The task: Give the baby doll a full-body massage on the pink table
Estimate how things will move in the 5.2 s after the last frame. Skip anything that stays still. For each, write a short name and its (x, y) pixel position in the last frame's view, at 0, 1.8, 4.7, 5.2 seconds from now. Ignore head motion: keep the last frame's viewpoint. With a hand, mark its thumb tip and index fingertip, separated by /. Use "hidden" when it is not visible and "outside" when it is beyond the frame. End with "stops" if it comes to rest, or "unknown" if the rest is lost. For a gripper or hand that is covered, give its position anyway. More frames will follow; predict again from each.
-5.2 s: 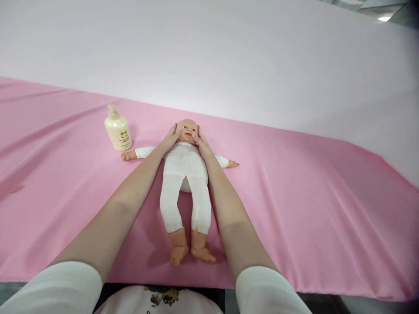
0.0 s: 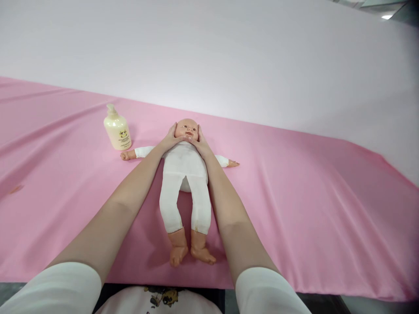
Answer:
left hand: (186, 137)/(176, 121) (188, 140)/(178, 120) (181, 126)/(179, 120) (186, 131)/(182, 119)
right hand: (188, 137)/(199, 124) (187, 141)/(199, 124) (194, 131)/(198, 122) (192, 130)/(195, 122)

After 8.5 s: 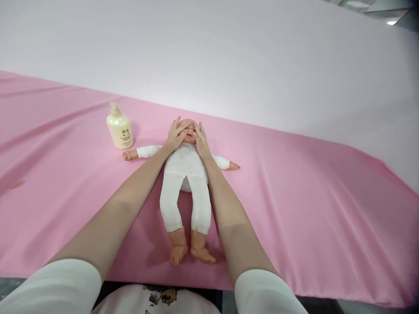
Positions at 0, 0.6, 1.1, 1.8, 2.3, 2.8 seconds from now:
left hand: (189, 130)/(189, 123) (189, 130)/(182, 120) (186, 128)/(182, 119) (186, 128)/(186, 120) (186, 127)/(179, 119) (179, 124)/(180, 119)

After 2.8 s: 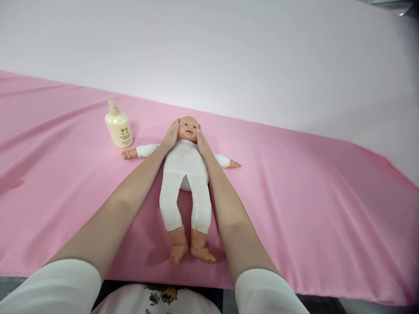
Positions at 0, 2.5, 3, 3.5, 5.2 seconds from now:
left hand: (179, 123)/(180, 117) (189, 134)/(178, 119) (186, 131)/(178, 119) (183, 127)/(178, 118) unknown
right hand: (197, 127)/(199, 123) (191, 132)/(197, 123) (192, 133)/(195, 123) (194, 133)/(195, 123) (189, 134)/(200, 123)

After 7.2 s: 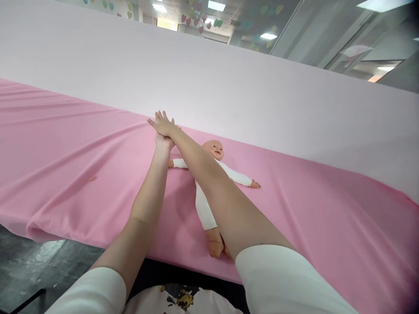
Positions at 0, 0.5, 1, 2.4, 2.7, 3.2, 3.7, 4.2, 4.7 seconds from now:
baby doll in white bodysuit: (211, 184) (211, 184) (211, 184) (214, 184) (212, 185) (213, 189) (213, 189) (211, 191) (213, 193)
left hand: (162, 123)/(168, 115) (172, 124)/(185, 116) (208, 146)/(213, 145) (209, 182)/(220, 187) (218, 186)/(219, 194) (216, 193)/(221, 200) (218, 192)/(221, 198) (209, 176)/(212, 167) (214, 180)/(219, 174)
right hand: (145, 118)/(155, 112) (167, 118)/(177, 114) (202, 166)/(205, 150) (225, 180)/(227, 171) (222, 185)/(224, 173) (225, 185)/(222, 179) (214, 177)/(209, 168) (218, 184)/(214, 175) (217, 195)/(207, 190)

